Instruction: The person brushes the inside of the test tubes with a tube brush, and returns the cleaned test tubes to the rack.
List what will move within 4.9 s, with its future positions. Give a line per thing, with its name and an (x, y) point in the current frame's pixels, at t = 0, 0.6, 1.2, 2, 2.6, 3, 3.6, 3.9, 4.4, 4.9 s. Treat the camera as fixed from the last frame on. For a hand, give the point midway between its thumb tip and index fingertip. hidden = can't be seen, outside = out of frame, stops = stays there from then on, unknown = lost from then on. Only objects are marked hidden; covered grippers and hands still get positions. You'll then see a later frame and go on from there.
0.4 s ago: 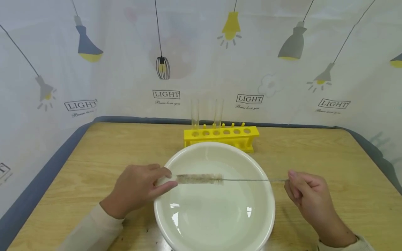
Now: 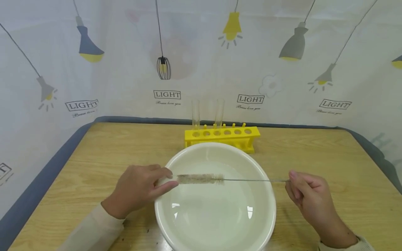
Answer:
wire tube brush: (234, 180) (236, 180) (236, 179) (240, 179) (245, 176) (251, 175) (256, 173) (256, 171) (253, 174) (246, 176)
right hand: (293, 183) (295, 182) (295, 183) (300, 181) (305, 177) (311, 173) (316, 171) (313, 169) (308, 169) (299, 173)

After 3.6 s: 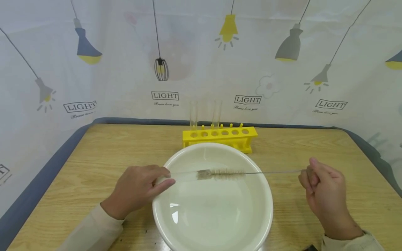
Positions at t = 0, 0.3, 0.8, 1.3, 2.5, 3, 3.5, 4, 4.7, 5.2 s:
wire tube brush: (254, 173) (253, 171) (251, 174) (243, 176) (231, 175) (228, 174) (224, 174) (223, 177) (221, 187) (217, 195)
clear glass test tube: (178, 176) (178, 175) (177, 177) (177, 178) (177, 177) (176, 177) (176, 176) (176, 178) (183, 189) (191, 196)
left hand: (174, 177) (174, 177) (173, 179) (173, 179) (174, 178) (174, 178) (173, 178) (173, 179) (180, 186) (187, 193)
right hand: (312, 170) (309, 168) (304, 168) (296, 172) (276, 179) (274, 179) (268, 181) (268, 184) (268, 190) (261, 198)

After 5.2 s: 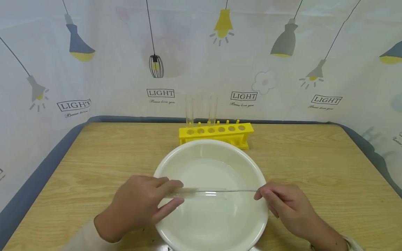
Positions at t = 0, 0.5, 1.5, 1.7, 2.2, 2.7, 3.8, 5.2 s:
wire tube brush: (214, 191) (209, 199) (211, 204) (213, 203) (214, 199) (216, 193) (218, 188) (220, 183)
clear glass test tube: (187, 192) (196, 203) (199, 208) (200, 207) (198, 201) (190, 192) (183, 186) (182, 183)
left hand: (183, 190) (190, 198) (194, 203) (194, 202) (190, 197) (185, 190) (178, 184) (178, 182)
right hand: (257, 193) (251, 199) (257, 208) (260, 205) (262, 203) (267, 197) (272, 191) (275, 185)

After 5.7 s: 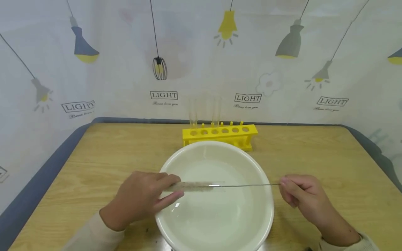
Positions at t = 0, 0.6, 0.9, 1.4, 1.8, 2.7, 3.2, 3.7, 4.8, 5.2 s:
wire tube brush: (226, 186) (228, 185) (227, 183) (232, 180) (232, 180) (234, 175) (239, 174) (255, 170) (238, 183) (236, 184)
clear glass test tube: (187, 186) (183, 185) (180, 183) (178, 180) (171, 179) (159, 172) (158, 171) (157, 164) (192, 118) (197, 118)
left hand: (181, 185) (178, 183) (176, 181) (173, 179) (167, 176) (153, 171) (152, 169) (149, 166) (180, 137) (205, 110)
right hand: (284, 187) (286, 186) (285, 185) (293, 182) (291, 182) (292, 179) (296, 177) (306, 172) (279, 181) (277, 182)

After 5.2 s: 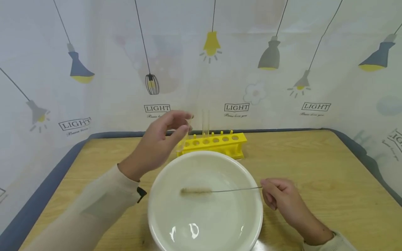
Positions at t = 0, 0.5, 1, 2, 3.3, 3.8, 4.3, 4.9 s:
clear glass test tube: (186, 130) (195, 115) (192, 116) (195, 125) (194, 127) stops
left hand: (192, 123) (198, 108) (195, 112) (198, 140) (199, 138) (199, 138) (206, 119) (210, 115)

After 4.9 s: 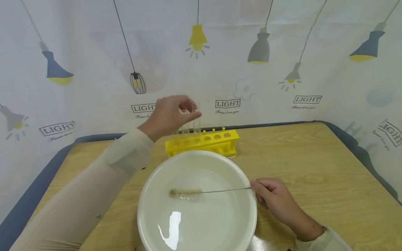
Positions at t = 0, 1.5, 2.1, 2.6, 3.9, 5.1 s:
wire tube brush: (217, 191) (215, 191) (215, 191) (216, 191) (225, 194) (230, 185)
clear glass test tube: (197, 121) (167, 143) (118, 176) (127, 189) (138, 201) (145, 207)
left hand: (199, 114) (171, 141) (116, 162) (143, 176) (158, 189) (163, 197)
right hand: (255, 188) (252, 188) (252, 188) (254, 187) (263, 177) (273, 168)

